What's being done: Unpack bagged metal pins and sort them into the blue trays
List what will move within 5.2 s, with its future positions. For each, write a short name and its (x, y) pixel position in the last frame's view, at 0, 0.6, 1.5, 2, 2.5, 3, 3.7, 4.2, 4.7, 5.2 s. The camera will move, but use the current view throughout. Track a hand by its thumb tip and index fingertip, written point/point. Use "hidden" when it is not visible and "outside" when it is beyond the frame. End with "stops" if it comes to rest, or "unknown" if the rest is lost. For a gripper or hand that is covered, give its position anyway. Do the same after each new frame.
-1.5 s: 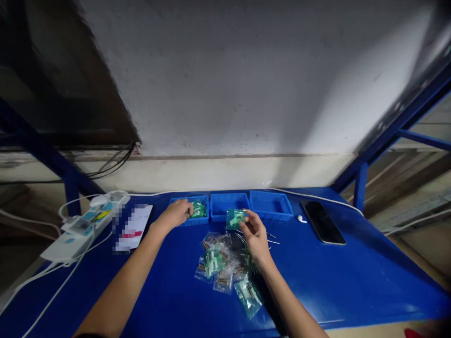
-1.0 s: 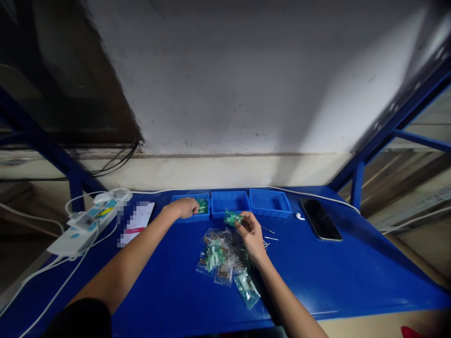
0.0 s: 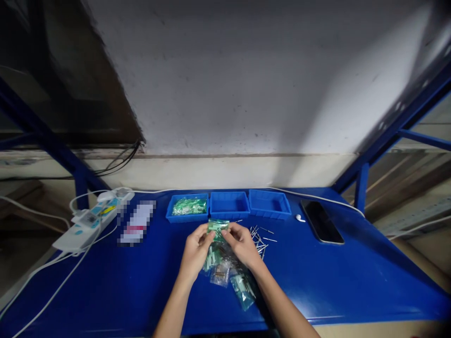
green bag of pins: (218, 230) (216, 233) (221, 239) (222, 235) (210, 231) (209, 237) (215, 219) (191, 202) stops
green bag of pins: (212, 258) (212, 258) (212, 258) (212, 258) (212, 258) (212, 258) (212, 258) (212, 258) (207, 249) (209, 237)
left hand: (216, 232)/(218, 224) (213, 233)/(217, 232) (216, 241)/(220, 245) (210, 231)/(213, 236) (204, 240)/(209, 227) (199, 235)/(208, 235) (208, 250)/(210, 237) (208, 261)/(205, 247) (204, 254)/(206, 234) (208, 248)/(218, 249)
right hand: (223, 230)/(223, 232) (219, 235)/(218, 239) (222, 242)/(219, 245) (230, 234)/(227, 230) (216, 241)/(212, 238) (222, 242)/(210, 233) (222, 221)/(216, 216) (206, 215)/(204, 205) (213, 234)/(208, 231) (214, 231)/(213, 227)

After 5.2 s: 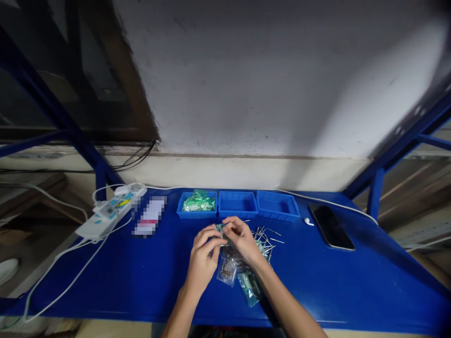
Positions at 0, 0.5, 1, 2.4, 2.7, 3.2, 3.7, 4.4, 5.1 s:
green bag of pins: (220, 232) (213, 232) (219, 229) (211, 233) (217, 228) (223, 192) (199, 199) hidden hidden
clear bag of pins: hidden (209, 256) (209, 256) (209, 256) (209, 256) (209, 256) (200, 250) (232, 179) (232, 186)
left hand: (218, 242)/(227, 244) (206, 227)/(212, 230) (213, 238)/(219, 239) (203, 226)/(210, 231) (213, 238)/(217, 232) (209, 251)/(205, 242) (201, 250)/(202, 252) (219, 185)/(226, 190) (225, 181)/(228, 180)
right hand: (224, 227)/(222, 223) (222, 236)/(213, 236) (222, 225)/(219, 236) (224, 235)/(213, 230) (222, 226)/(216, 231) (228, 193)/(221, 189) (210, 204)/(205, 200) (238, 179)/(240, 172) (241, 177)/(238, 181)

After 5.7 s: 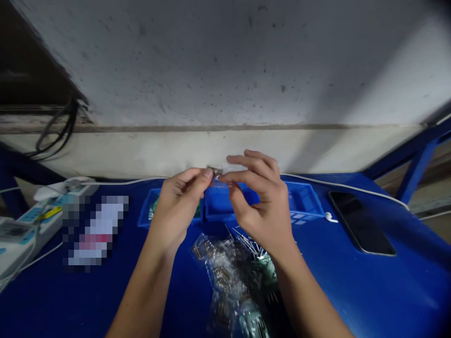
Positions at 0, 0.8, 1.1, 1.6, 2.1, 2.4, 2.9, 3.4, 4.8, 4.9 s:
clear bag of pins: (215, 173) (218, 195) (220, 203) stops
green bag of pins: (266, 270) (266, 270) (271, 281) (265, 242) (235, 194) (230, 174) (227, 173) (206, 175) (220, 171) (237, 186)
left hand: (212, 170)/(216, 180) (236, 204)/(255, 201) (273, 280)/(256, 267) (255, 252)/(258, 249) (206, 218)/(232, 230) (211, 203)/(215, 204) (204, 216)/(228, 214) unknown
right hand: (235, 185)/(219, 183) (257, 185)/(259, 171) (308, 179)/(285, 162) (251, 222)/(235, 188) (250, 193)/(241, 192) (258, 191)/(247, 190) (275, 187)/(232, 196) (222, 218)/(210, 201) (242, 189)/(220, 187) (248, 174)/(232, 176)

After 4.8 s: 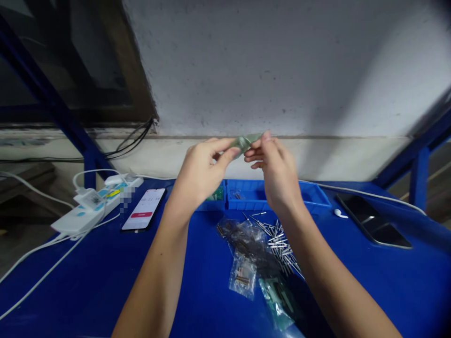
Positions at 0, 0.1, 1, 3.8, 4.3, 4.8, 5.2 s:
green bag of pins: (247, 143) (255, 154) (232, 157) (204, 189) stops
clear bag of pins: hidden hidden hidden (252, 227) (246, 219) (252, 212) (239, 215)
left hand: (240, 149)/(246, 151) (244, 159)/(256, 154) (233, 139)/(239, 157) unknown
right hand: (260, 136)/(247, 148) (263, 134)/(253, 146) (257, 159)/(240, 160) (255, 228)/(244, 219) (255, 223)/(246, 223) (256, 208)/(249, 211) (252, 222)/(240, 215)

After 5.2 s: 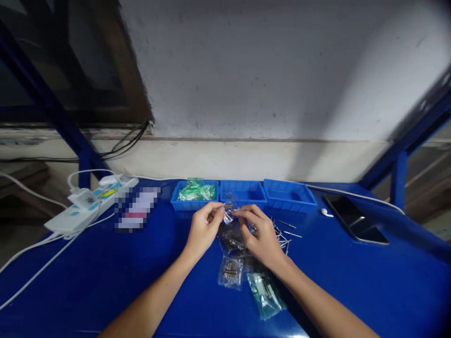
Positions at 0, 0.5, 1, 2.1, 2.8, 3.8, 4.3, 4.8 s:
clear bag of pins: (229, 214) (239, 204) (231, 210) (237, 216) (234, 196) stops
clear bag of pins: hidden hidden hidden hidden (212, 224) (227, 214) (232, 217) (228, 214)
left hand: (225, 209)/(227, 209) (226, 213)/(232, 212) (227, 212)/(229, 211) (227, 221)/(237, 219) (213, 228)/(214, 221) (222, 209)/(228, 219) (223, 217)/(234, 212) (223, 207)/(229, 216)
right hand: (242, 220)/(230, 214) (245, 208)/(242, 212) (239, 218)/(234, 217) (240, 210)/(238, 224) (243, 203)/(243, 195) (239, 221)/(235, 222) (239, 212)/(233, 223) (238, 219)/(230, 216)

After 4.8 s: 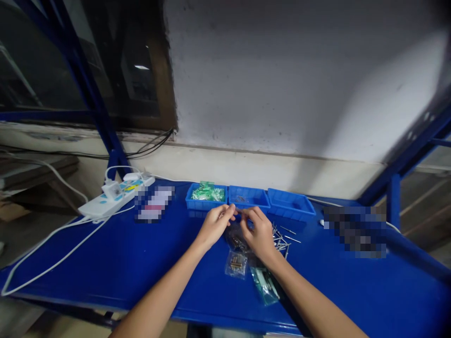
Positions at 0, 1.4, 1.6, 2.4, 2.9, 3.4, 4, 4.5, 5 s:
clear bag of pins: (237, 212) (233, 212) (236, 214) (255, 201) hidden hidden hidden hidden hidden
clear bag of pins: hidden hidden hidden (229, 229) (225, 219) (236, 211) (236, 219) (232, 217) (226, 215)
left hand: (234, 205)/(237, 215) (230, 206)/(236, 212) (233, 210)/(235, 210) (230, 225)/(228, 221) (228, 213)/(223, 214) (221, 205)/(222, 211) (227, 219)/(225, 216) (228, 221)/(228, 223) (222, 214)/(222, 213)
right hand: (245, 218)/(238, 215) (243, 221)/(234, 214) (239, 224)/(230, 220) (267, 201)/(265, 189) (240, 213)/(237, 208) (241, 214)/(238, 216) (245, 216)/(240, 214) (239, 219)/(230, 212) (234, 225)/(224, 220)

